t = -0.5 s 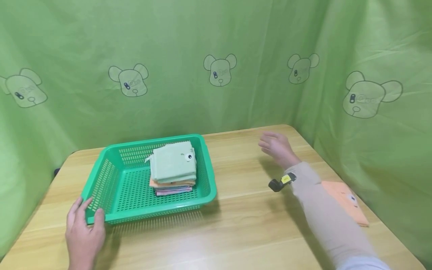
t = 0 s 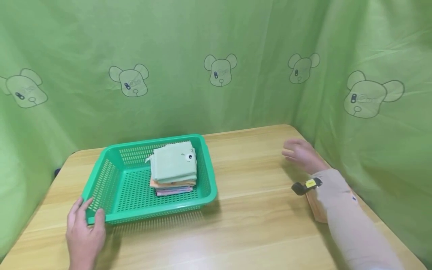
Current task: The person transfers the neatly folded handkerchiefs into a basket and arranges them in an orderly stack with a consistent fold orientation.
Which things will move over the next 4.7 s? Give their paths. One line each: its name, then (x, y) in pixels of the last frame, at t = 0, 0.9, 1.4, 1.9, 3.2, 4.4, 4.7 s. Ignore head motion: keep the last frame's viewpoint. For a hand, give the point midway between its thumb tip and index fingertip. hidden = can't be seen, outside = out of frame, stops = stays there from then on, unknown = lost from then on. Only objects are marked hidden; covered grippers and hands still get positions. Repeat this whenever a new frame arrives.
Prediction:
folded peach handkerchief: (319, 205) (319, 205) (319, 205) (322, 195) (307, 176) (294, 163) (288, 162)
right hand: (295, 146) (334, 162) (347, 182) (337, 182) (325, 160) (303, 146) (298, 145)

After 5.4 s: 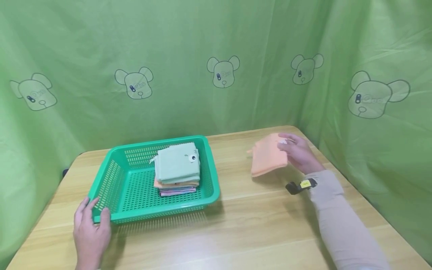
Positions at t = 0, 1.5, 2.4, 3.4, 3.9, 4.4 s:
folded peach handkerchief: (269, 154) (236, 140) (220, 135) (181, 143) (172, 149) (172, 156)
right hand: (286, 140) (256, 127) (237, 122) (199, 129) (187, 135) (190, 141)

